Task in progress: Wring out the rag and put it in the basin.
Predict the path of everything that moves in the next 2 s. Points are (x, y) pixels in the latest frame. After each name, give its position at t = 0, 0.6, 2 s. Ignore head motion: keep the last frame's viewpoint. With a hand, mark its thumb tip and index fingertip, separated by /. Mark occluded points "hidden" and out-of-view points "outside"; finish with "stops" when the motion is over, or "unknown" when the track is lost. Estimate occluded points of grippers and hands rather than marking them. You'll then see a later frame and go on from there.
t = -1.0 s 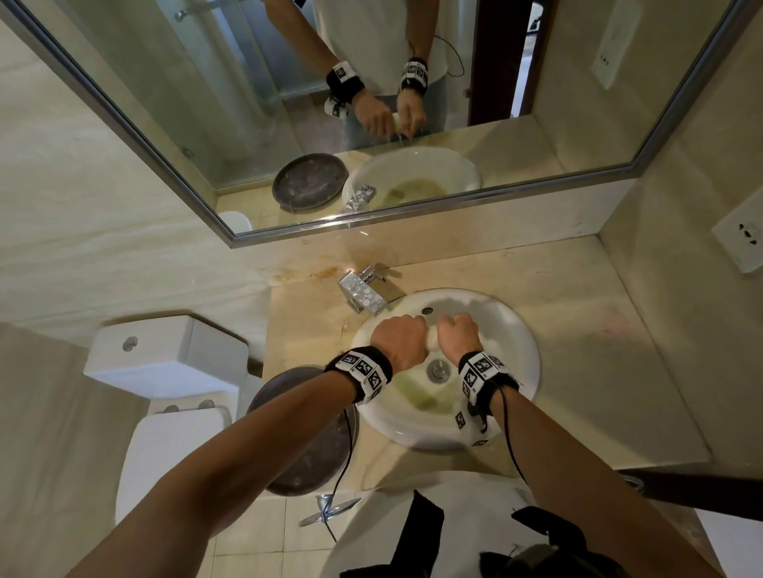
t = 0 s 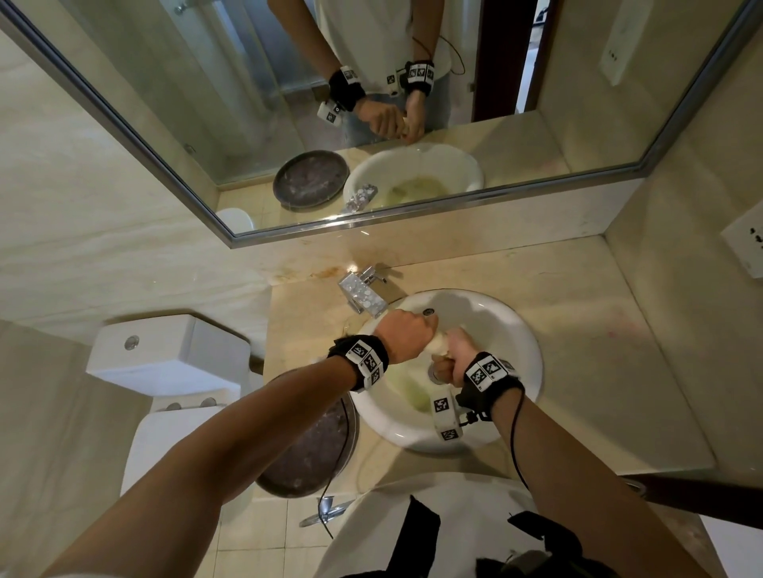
rolled cream-white rag: (438, 343) (400, 327) (293, 427)
left hand: (414, 329)/(418, 324) (398, 345)/(384, 317) (296, 437)/(294, 430)
right hand: (447, 339)/(441, 346) (425, 292)/(423, 303) (386, 357)/(391, 345)

